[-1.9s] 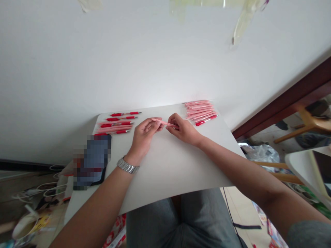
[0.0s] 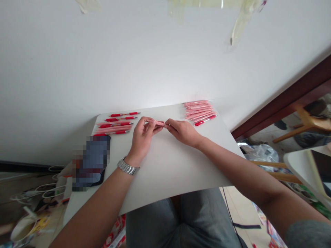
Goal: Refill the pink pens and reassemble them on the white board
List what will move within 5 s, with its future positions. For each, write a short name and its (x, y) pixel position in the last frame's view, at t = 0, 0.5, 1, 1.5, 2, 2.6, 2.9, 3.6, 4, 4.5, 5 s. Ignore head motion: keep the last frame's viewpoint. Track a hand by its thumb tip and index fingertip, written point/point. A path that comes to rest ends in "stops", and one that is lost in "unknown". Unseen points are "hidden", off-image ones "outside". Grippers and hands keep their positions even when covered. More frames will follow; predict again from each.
pink pen: (156, 123) (149, 120) (158, 123) (160, 123) (160, 123) (153, 120) (148, 119) (147, 118) (152, 120) (158, 123) (159, 122)
left hand: (156, 120)/(155, 123) (149, 117)/(150, 121) (159, 122)/(160, 123) (158, 122)/(160, 122) (160, 123)/(160, 122) (153, 120)/(155, 120) (148, 117)/(149, 119) (146, 116)/(148, 119) (153, 119)/(154, 120) (158, 122)/(159, 122) (157, 122)/(158, 121)

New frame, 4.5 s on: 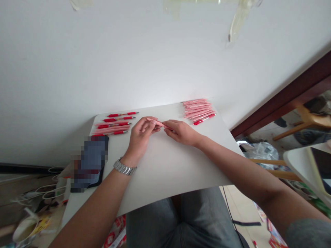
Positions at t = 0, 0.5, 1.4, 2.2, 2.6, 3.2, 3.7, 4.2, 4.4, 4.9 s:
pink pen: (156, 123) (157, 122) (157, 122) (146, 118) (146, 118) (137, 117) (135, 117) (133, 116) (132, 117) (140, 117)
left hand: (156, 122)/(157, 121) (155, 121)/(157, 120) (154, 121)/(156, 120) (146, 117)/(148, 118) (145, 117)/(147, 118) (137, 114)/(141, 120) (133, 114)/(138, 120) (131, 114)/(136, 119) (130, 114)/(135, 118) (139, 115)/(142, 110)
right hand: (166, 131)/(162, 130) (167, 129)/(165, 124) (167, 129)/(168, 125) (166, 126)/(167, 126) (167, 126)/(167, 128) (168, 126)/(168, 128) (168, 126)/(168, 128) (169, 126)/(168, 128) (169, 126)/(168, 128) (166, 130)/(163, 129)

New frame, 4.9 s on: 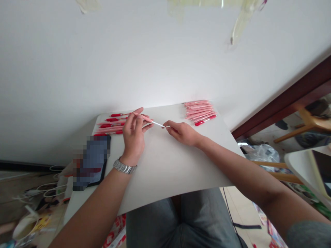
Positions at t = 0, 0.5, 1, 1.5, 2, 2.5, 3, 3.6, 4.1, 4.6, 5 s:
pink pen: (142, 117) (140, 117) (136, 116) (134, 116) (135, 116) (136, 116) (137, 116) (140, 116) (143, 117) (152, 119) (153, 121)
left hand: (141, 115)/(144, 110) (138, 114)/(141, 111) (135, 114)/(140, 119) (133, 113)/(139, 120) (133, 113)/(139, 116) (135, 113)/(139, 113) (136, 113)/(138, 111) (139, 113)/(141, 111) (141, 114)/(144, 112) (152, 119)/(154, 117) (152, 119)/(154, 119)

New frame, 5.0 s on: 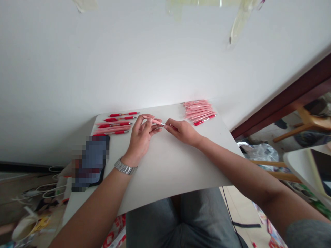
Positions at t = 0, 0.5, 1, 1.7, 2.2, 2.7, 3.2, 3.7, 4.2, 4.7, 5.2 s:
pink pen: (153, 121) (152, 120) (157, 122) (155, 119) (159, 119) (157, 119) (157, 119) (158, 119) (180, 122) (182, 124) (182, 124)
right hand: (165, 128)/(167, 130) (167, 129)/(163, 120) (165, 127)/(167, 125) (167, 122)/(170, 125) (167, 123)/(169, 119) (169, 121)/(171, 124) (170, 118)/(172, 131) (171, 116)/(173, 120) (184, 102)/(184, 110) (186, 109)/(184, 110) (188, 107)/(187, 109)

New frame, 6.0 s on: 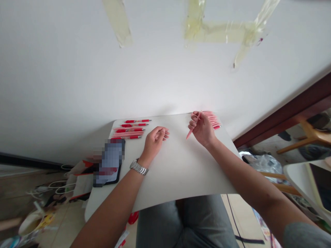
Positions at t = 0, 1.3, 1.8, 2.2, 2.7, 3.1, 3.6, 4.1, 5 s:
pink pen: (193, 126) (204, 120) hidden hidden hidden hidden hidden hidden hidden
left hand: (166, 130)/(168, 132) (169, 133)/(170, 135) (169, 133)/(170, 135) (169, 132)/(169, 135) (170, 133)/(170, 135) (169, 134)/(170, 134) (136, 128)/(136, 127) (134, 130)/(132, 129) (137, 130)/(135, 131)
right hand: (199, 112)/(195, 114) (202, 121)/(200, 121) (196, 120)/(194, 121) (178, 133)/(181, 136) stops

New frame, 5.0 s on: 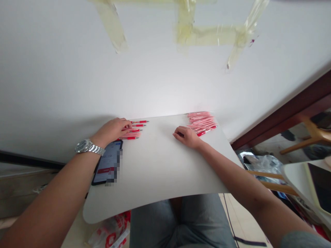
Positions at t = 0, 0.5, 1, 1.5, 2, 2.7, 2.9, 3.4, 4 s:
pink pen: (129, 130) (139, 122) (161, 130) (166, 130) stops
left hand: (135, 130)/(133, 131) (144, 124)/(142, 123) (163, 127)/(162, 125) (167, 131)/(166, 131) (163, 128)/(168, 129) (162, 128)/(168, 132) (162, 128)/(167, 131) (162, 127)/(166, 128) (162, 128)/(167, 131)
right hand: (175, 135)/(177, 138) (175, 135)/(177, 137) (174, 135)/(176, 137) (172, 136)/(170, 134) (173, 134)/(171, 141) (171, 135)/(174, 140) (171, 135)/(174, 138) (172, 133)/(172, 136) (171, 133)/(173, 134)

